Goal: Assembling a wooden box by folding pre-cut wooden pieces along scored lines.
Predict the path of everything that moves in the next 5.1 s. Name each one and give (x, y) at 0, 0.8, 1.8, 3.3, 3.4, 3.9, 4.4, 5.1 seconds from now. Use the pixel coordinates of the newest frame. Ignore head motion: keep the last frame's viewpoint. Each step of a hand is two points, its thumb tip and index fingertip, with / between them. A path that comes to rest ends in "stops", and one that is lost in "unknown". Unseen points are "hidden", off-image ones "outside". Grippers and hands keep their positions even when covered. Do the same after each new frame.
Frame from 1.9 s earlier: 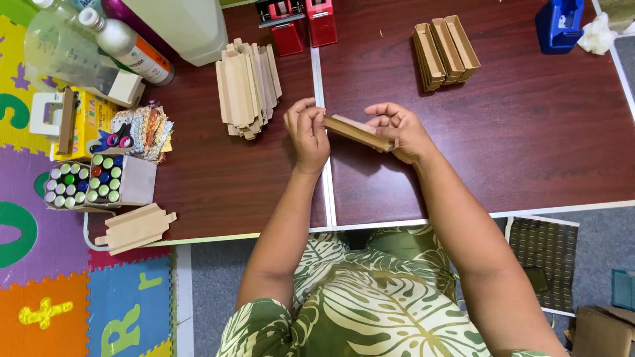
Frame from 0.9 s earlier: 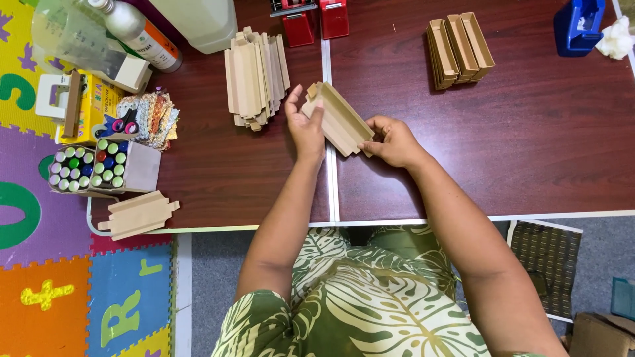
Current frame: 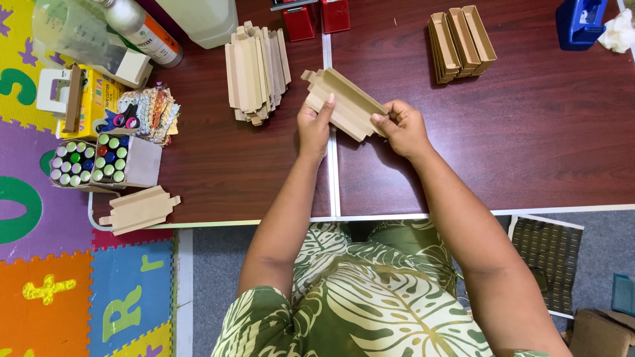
brown pre-cut cardboard box blank: (345, 105) (349, 111) (361, 124) (367, 138) (370, 139) (364, 132) (353, 121) (358, 128)
left hand: (333, 94)/(327, 96) (339, 100)/(336, 96) (366, 114)/(360, 113) (372, 124)/(368, 120) (375, 127)/(373, 124) (368, 119)/(368, 114) (353, 107)/(352, 109) (361, 112)/(358, 116)
right hand: (373, 117)/(374, 113) (380, 115)/(368, 111) (375, 109)/(376, 109) (378, 109)/(381, 114) (382, 106)/(385, 118) (376, 110)/(382, 122) (374, 108)/(375, 124) (368, 119)/(371, 110)

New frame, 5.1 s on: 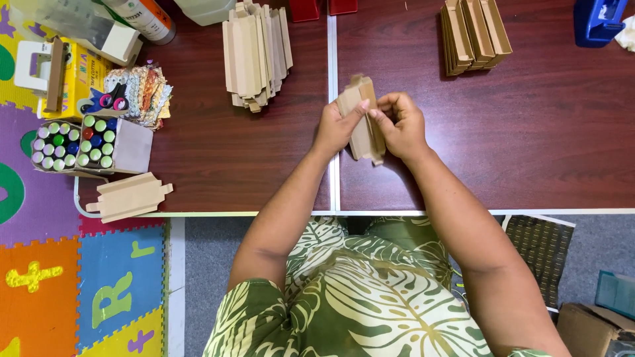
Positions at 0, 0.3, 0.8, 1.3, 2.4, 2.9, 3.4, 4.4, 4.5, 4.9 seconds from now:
brown pre-cut cardboard box blank: (363, 120) (364, 123) (332, 104) (369, 138) (357, 111) (363, 107) (352, 108) (340, 103) (342, 104) (374, 130)
left hand: (368, 103)/(365, 106) (368, 106)/(367, 108) (327, 84)/(325, 86) (378, 122)/(378, 115) (357, 97)/(359, 108) (356, 103)/(359, 109) (349, 102)/(352, 109) (341, 87)/(338, 86) (345, 90)/(343, 90) (382, 120)/(379, 117)
right hand: (374, 110)/(378, 101) (377, 106)/(375, 111) (360, 125)/(362, 129) (385, 102)/(381, 109) (362, 125)/(373, 105) (389, 102)/(383, 102) (362, 123)/(363, 109) (364, 118)/(371, 126) (366, 119)/(367, 122) (381, 108)/(379, 114)

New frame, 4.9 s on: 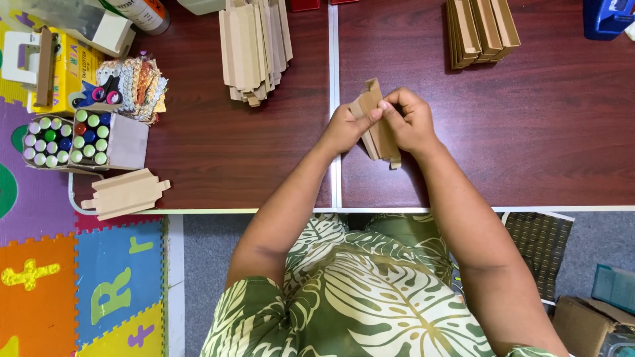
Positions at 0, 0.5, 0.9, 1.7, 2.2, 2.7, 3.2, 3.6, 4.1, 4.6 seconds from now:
brown pre-cut cardboard box blank: (376, 124) (366, 121) (347, 105) (345, 98) (349, 97) (366, 95) (350, 97) (347, 98) (349, 101) (348, 108)
left hand: (384, 114)/(381, 111) (371, 98)/(376, 105) (342, 85)/(348, 98) (321, 86)/(347, 89) (332, 75)/(354, 91) (354, 91)/(355, 99) (341, 88)/(353, 98) (354, 87)/(356, 88) (354, 87)/(356, 87) (348, 84)/(341, 89)
right hand: (383, 102)/(382, 107) (376, 101)/(378, 110) (360, 125)/(362, 127) (351, 130)/(353, 100) (361, 124)/(363, 90) (389, 100)/(383, 96) (362, 124)/(357, 101) (358, 123)/(358, 100) (369, 113)/(369, 119) (364, 116)/(368, 124)

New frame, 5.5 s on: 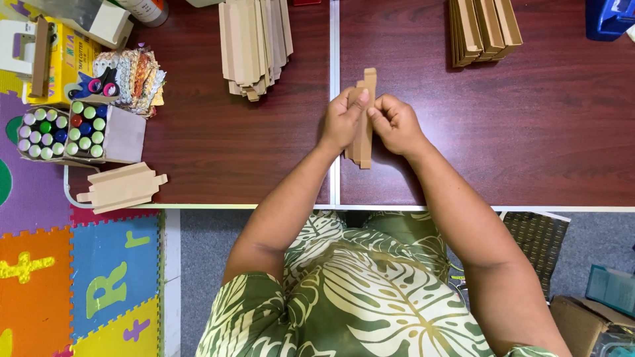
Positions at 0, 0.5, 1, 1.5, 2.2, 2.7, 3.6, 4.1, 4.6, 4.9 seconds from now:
brown pre-cut cardboard box blank: (361, 120) (342, 106) (360, 115) (371, 132) (375, 136) (358, 112) (353, 116) (371, 139) (378, 141) (372, 111)
left hand: (365, 93)/(366, 105) (332, 72)/(334, 79) (361, 91)/(362, 99) (383, 108)/(378, 117) (387, 113)/(381, 124) (357, 89)/(360, 96) (357, 88)/(359, 90) (377, 118)/(378, 122) (381, 123)/(385, 124) (364, 93)/(369, 90)
right hand: (371, 108)/(374, 117) (357, 128)/(360, 129) (370, 110)/(371, 118) (389, 95)/(386, 104) (394, 88)/(393, 96) (365, 112)/(368, 119) (373, 102)/(380, 98) (389, 90)/(391, 97) (416, 76)/(404, 96) (382, 94)/(388, 94)

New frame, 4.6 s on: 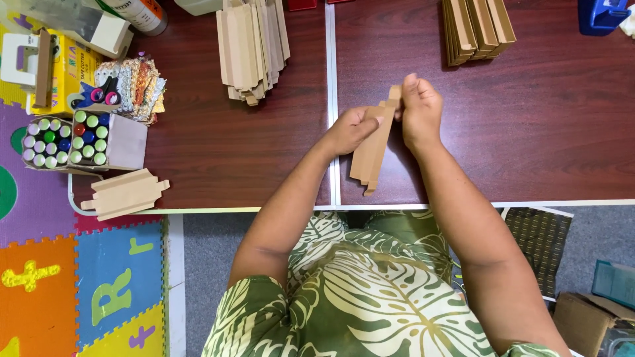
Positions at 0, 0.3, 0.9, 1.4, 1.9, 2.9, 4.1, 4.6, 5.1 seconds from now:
brown pre-cut cardboard box blank: (376, 141) (370, 111) (353, 99) (362, 95) (358, 100) (344, 101) (339, 97) (360, 119) (369, 126)
left hand: (379, 123)/(383, 124) (361, 94)/(366, 91) (335, 80)/(358, 80) (360, 91)/(359, 96) (348, 95)/(349, 91) (354, 91)/(348, 86) (342, 85)/(335, 79) (369, 107)/(368, 101) (377, 117)/(378, 113)
right hand: (411, 75)/(401, 96) (379, 94)/(385, 94) (357, 125)/(360, 95) (381, 110)/(380, 79) (370, 113)/(367, 108) (364, 111)/(364, 97) (360, 111)/(369, 114) (374, 102)/(375, 109) (387, 88)/(386, 100)

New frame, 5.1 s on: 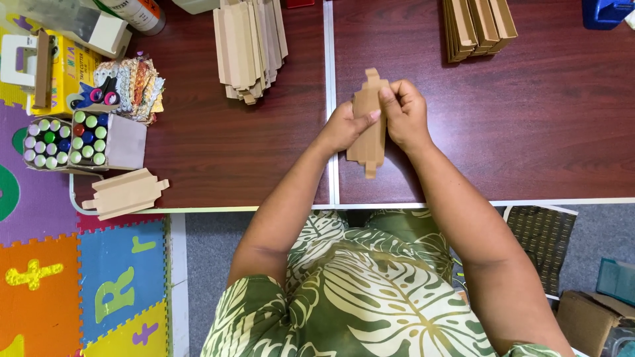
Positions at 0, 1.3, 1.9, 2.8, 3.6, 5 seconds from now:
brown pre-cut cardboard box blank: (369, 124) (340, 99) (331, 91) (362, 87) (364, 81) (355, 85)
left hand: (378, 115)/(378, 111) (337, 88)/(337, 84) (325, 77)/(321, 73) (366, 90)/(349, 79) (365, 91)/(359, 83) (356, 85)/(351, 76)
right hand: (387, 86)/(387, 98) (360, 113)/(367, 125) (371, 99)/(372, 114) (367, 107)/(377, 105) (360, 112)/(361, 116) (365, 111)/(362, 108)

